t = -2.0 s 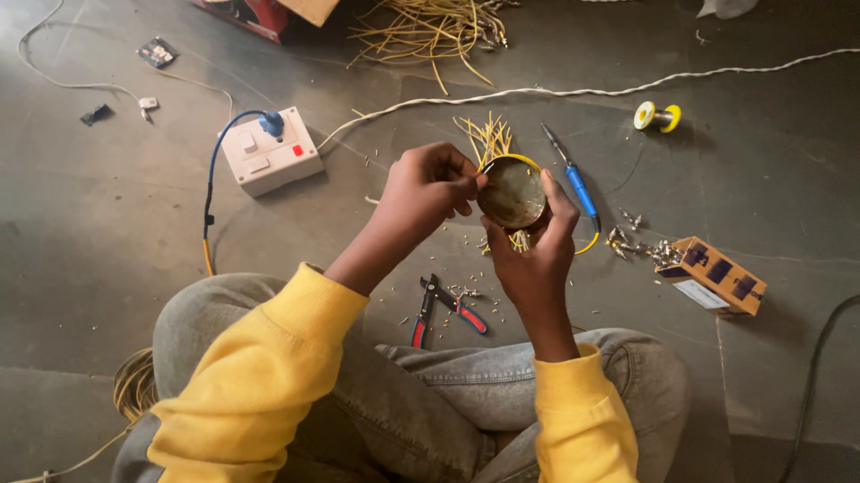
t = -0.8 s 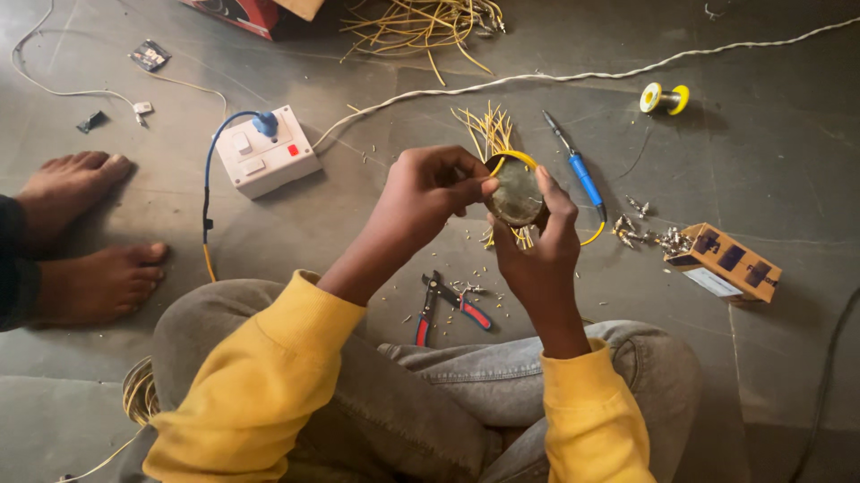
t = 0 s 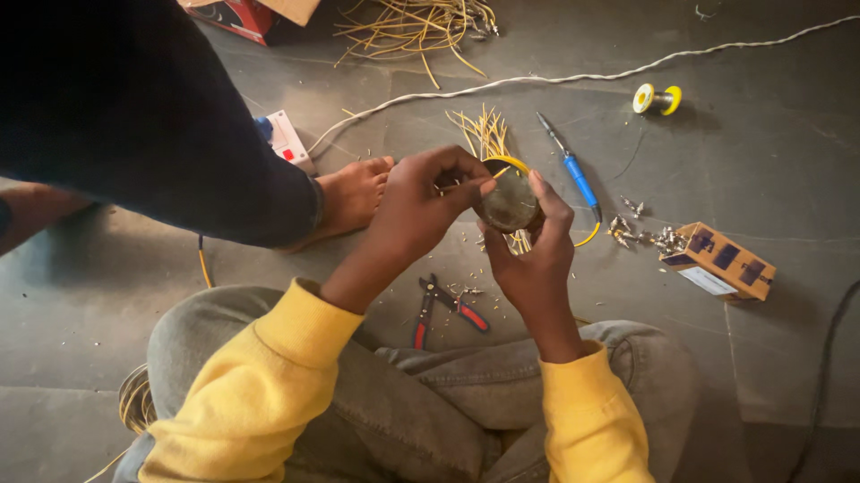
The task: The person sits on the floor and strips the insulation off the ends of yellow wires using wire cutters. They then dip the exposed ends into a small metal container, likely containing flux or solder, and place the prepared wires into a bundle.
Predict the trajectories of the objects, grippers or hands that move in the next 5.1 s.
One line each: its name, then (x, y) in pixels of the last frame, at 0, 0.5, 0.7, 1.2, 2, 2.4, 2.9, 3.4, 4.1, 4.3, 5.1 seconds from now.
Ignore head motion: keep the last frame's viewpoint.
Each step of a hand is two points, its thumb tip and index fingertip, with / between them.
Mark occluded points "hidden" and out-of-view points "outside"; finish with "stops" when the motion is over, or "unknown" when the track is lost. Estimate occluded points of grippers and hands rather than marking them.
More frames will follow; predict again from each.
round metal flux tin with yellow rim: (509, 195) (594, 167) (608, 170) (588, 158) (585, 168) (584, 167) (549, 180) (501, 204) (467, 222) (495, 209) (512, 177)
small bunch of yellow wires: (492, 178) (448, 156) (461, 165) (467, 148) (476, 131) (490, 128) (484, 174) (436, 163) (435, 153) (425, 151) (439, 181)
left hand: (491, 187)/(483, 180) (464, 169)/(449, 165) (469, 173)/(459, 172) (484, 147)/(469, 154) (488, 111)/(477, 117) (509, 102)/(511, 108) (522, 158)/(519, 170) (474, 140)/(452, 150) (472, 130)/(461, 149) (474, 142)/(457, 139) (480, 174)/(467, 174)
right hand: (482, 223)/(538, 175) (565, 185)/(627, 157) (588, 176)/(629, 170) (575, 167)/(604, 156) (568, 179)/(605, 164) (567, 180)/(605, 160) (555, 213)/(557, 157) (514, 247)/(519, 162) (482, 263)/(481, 184) (497, 249)/(511, 171) (490, 209)/(545, 156)

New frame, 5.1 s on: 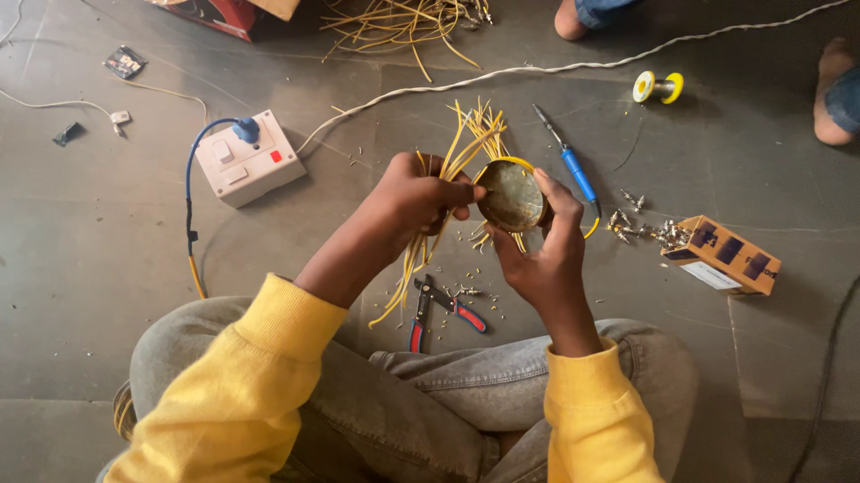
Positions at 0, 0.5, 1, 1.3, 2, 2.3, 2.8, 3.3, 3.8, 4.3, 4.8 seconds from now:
round metal flux tin with yellow rim: (511, 195) (513, 198) (524, 190) (518, 194) (517, 195) (540, 186) (560, 180) (556, 183) (547, 185) (570, 181) (570, 180)
small bunch of yellow wires: (438, 201) (453, 190) (450, 175) (453, 182) (456, 188) (460, 190) (452, 195) (470, 203) (486, 204) (494, 206) (487, 205)
left hand: (479, 193)/(466, 192) (498, 193)/(486, 188) (488, 178)/(475, 176) (484, 180)/(477, 188) (494, 176)/(493, 187) (496, 187)/(490, 202) (490, 196)/(483, 201) (509, 202)/(499, 201) (499, 162)/(511, 201) (512, 180)/(516, 222) (507, 180)/(511, 216)
right hand: (489, 225)/(543, 174) (489, 227)/(541, 177) (499, 224)/(561, 171) (494, 226)/(552, 176) (494, 222)/(542, 178) (510, 217)/(577, 168) (529, 207)/(599, 169) (527, 208)/(593, 174) (523, 212)/(583, 177) (539, 212)/(613, 168) (537, 214)/(612, 174)

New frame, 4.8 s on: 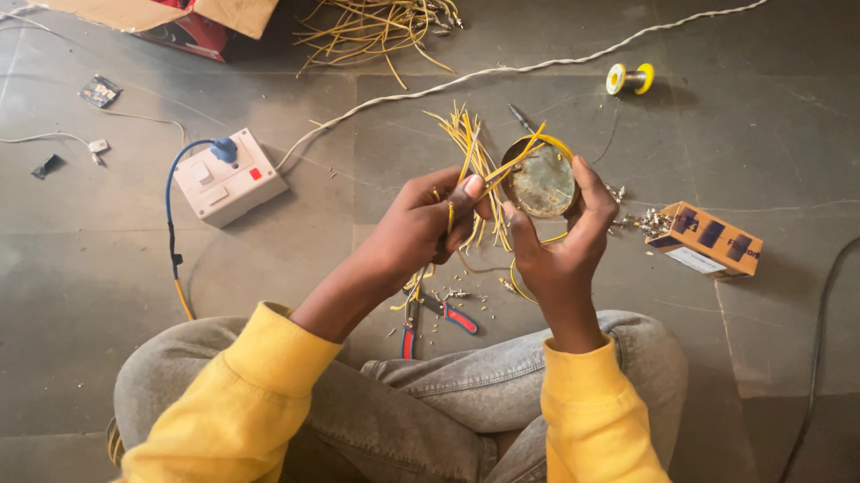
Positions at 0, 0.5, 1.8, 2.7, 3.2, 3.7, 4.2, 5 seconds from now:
round metal flux tin with yellow rim: (542, 176) (533, 181) (535, 187) (530, 192) (552, 186) (550, 187) (546, 184) (526, 199)
small bunch of yellow wires: (460, 205) (473, 222) (423, 184) (441, 205) (432, 197) (426, 194) (436, 221) (438, 234)
left hand: (477, 179)/(485, 214) (496, 202)/(506, 231) (455, 161)/(453, 194) (472, 189)/(475, 205) (468, 181)/(461, 208) (463, 178)/(462, 201) (480, 219)/(477, 233) (481, 241)/(474, 257)
right hand: (512, 211)/(582, 166) (509, 216)/(574, 166) (503, 223)/(581, 175) (503, 229)/(576, 179) (519, 223)/(603, 174) (519, 223)/(600, 176) (519, 221)/(595, 176) (502, 236)/(572, 188)

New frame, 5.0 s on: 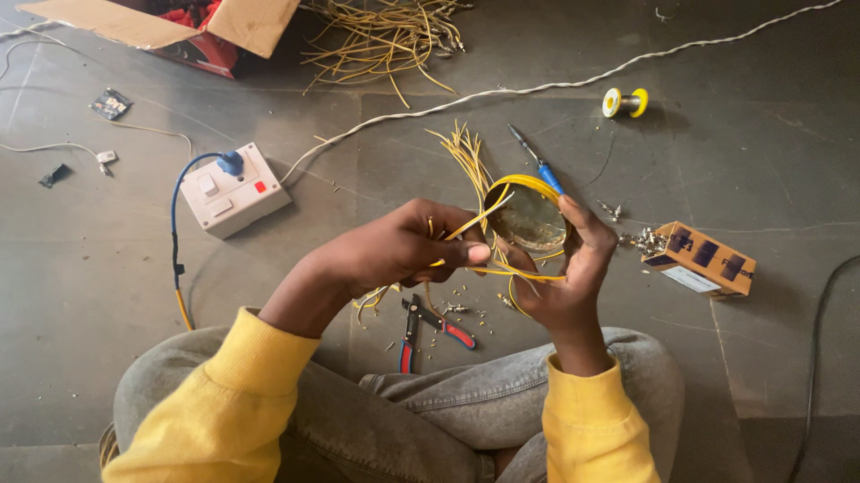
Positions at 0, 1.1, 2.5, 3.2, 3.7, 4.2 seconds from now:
round metal flux tin with yellow rim: (527, 215) (527, 216) (544, 192) (504, 204) (534, 199) (522, 201)
small bunch of yellow wires: (441, 248) (440, 245) (436, 223) (427, 207) (431, 203) (434, 211)
left hand: (484, 255)/(476, 271) (486, 247)/(470, 263) (467, 199)/(469, 225) (440, 164)/(450, 190) (453, 170)/(459, 196) (475, 192)/(466, 201)
right hand: (503, 250)/(571, 205) (503, 247)/(569, 205) (516, 224)/(587, 176) (478, 238)/(543, 185) (496, 237)/(576, 188) (498, 232)/(563, 193)

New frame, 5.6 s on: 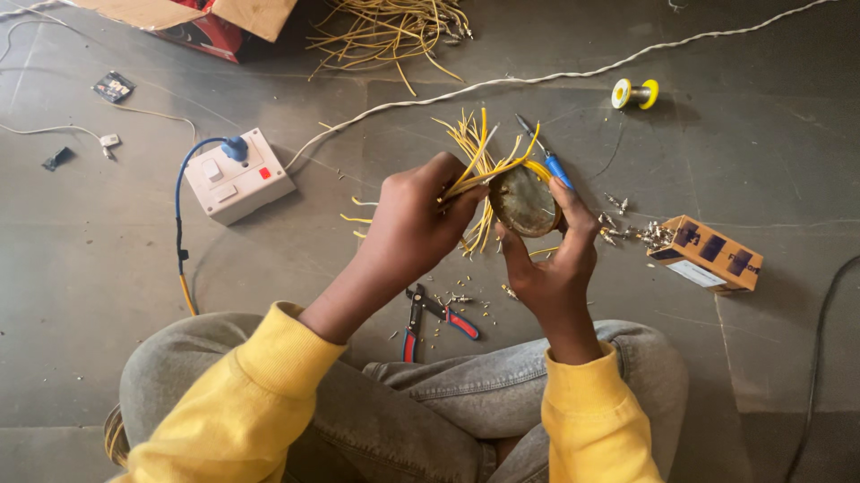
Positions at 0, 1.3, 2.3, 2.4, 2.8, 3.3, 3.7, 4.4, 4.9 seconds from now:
round metal flux tin with yellow rim: (525, 197) (543, 189) (481, 233) (481, 232) (468, 237) (550, 177) (573, 163) (552, 172) (509, 192)
small bunch of yellow wires: (441, 199) (442, 189) (464, 220) (464, 215) (445, 202) (333, 202) (328, 233) stops
thick bunch of yellow wires: (482, 177) (482, 177) (482, 177) (482, 177) (482, 177) (482, 177) (484, 131) (512, 197) (349, 271)
left hand: (481, 190)/(460, 183) (490, 176)/(476, 184) (461, 173)/(473, 160) (469, 176)/(473, 163) (444, 159)/(449, 160) (350, 188)/(329, 176) (479, 160)/(446, 153) (421, 152)/(408, 143) (435, 181)/(432, 190)
right hand: (499, 227)/(561, 188) (513, 218)/(579, 168) (468, 232)/(464, 218) (463, 229)/(458, 222) (458, 228)/(453, 223) (567, 185)/(556, 184) (595, 170)/(578, 171) (550, 178)/(569, 170) (487, 223)/(538, 169)

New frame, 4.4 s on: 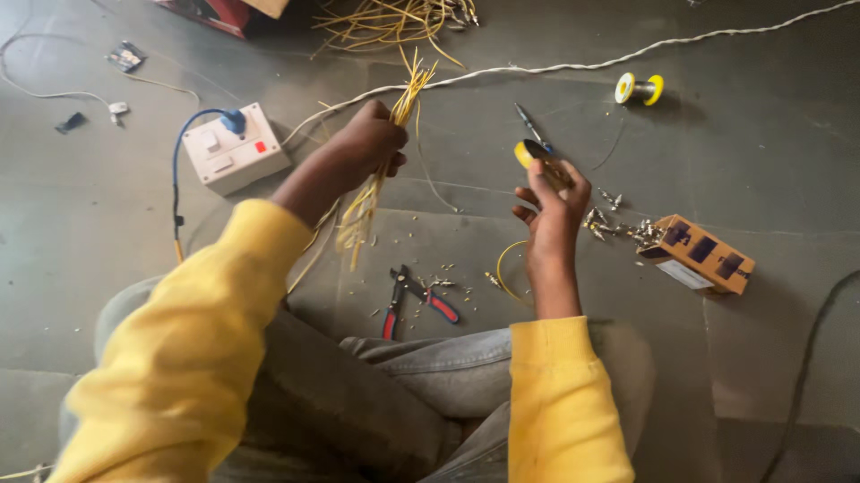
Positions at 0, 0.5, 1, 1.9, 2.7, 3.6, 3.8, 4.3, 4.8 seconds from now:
round metal flux tin with yellow rim: (540, 162) (492, 179) (480, 179) (470, 187) (480, 183) (499, 176) stops
thick bunch of yellow wires: (386, 148) (130, 228) (214, 156) (289, 170) (300, 163) (307, 161) (298, 157) (312, 160) (311, 159)
left hand: (410, 134)/(398, 126) (416, 163)/(414, 172) (424, 163)/(413, 163) (446, 165)/(441, 180) (455, 167)/(447, 170) (446, 181)/(434, 172) (441, 174)/(435, 175) (448, 164)/(447, 179) (448, 165)/(445, 172)
right hand: (536, 167)/(558, 161) (468, 210)/(524, 157) (453, 213)/(512, 157) (444, 218)/(498, 169) (454, 217)/(515, 165) (469, 211)/(536, 161) (469, 211)/(538, 162) (465, 213)/(532, 163) (468, 216)/(534, 168)

